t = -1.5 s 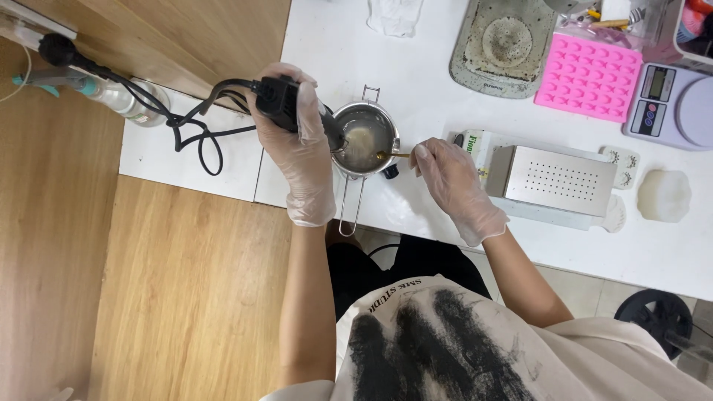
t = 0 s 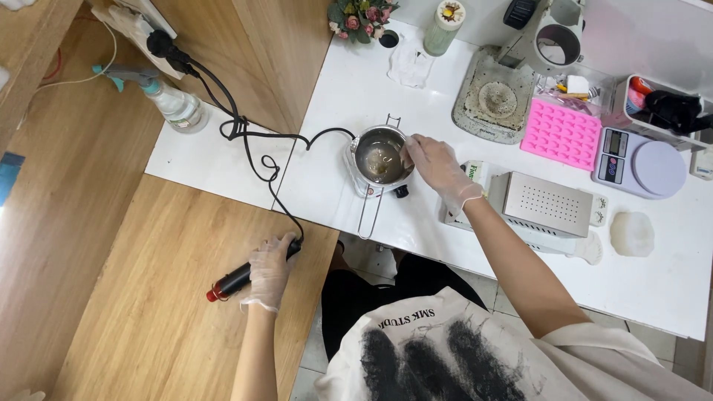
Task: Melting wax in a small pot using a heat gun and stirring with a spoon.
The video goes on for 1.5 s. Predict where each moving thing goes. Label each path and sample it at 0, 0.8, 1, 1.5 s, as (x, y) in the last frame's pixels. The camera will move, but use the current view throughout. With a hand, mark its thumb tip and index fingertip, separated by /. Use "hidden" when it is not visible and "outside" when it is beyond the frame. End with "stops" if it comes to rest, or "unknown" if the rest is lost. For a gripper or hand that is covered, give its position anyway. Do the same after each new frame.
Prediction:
small gold spoon: (400, 155) (395, 140) (403, 139) (405, 139)
left hand: (294, 255)/(290, 233) (302, 254)/(283, 233) (303, 251)/(276, 231) (293, 257)/(281, 251)
right hand: (406, 139)/(403, 159) (408, 119)/(409, 140) (407, 126)/(408, 143) (416, 120)/(413, 130)

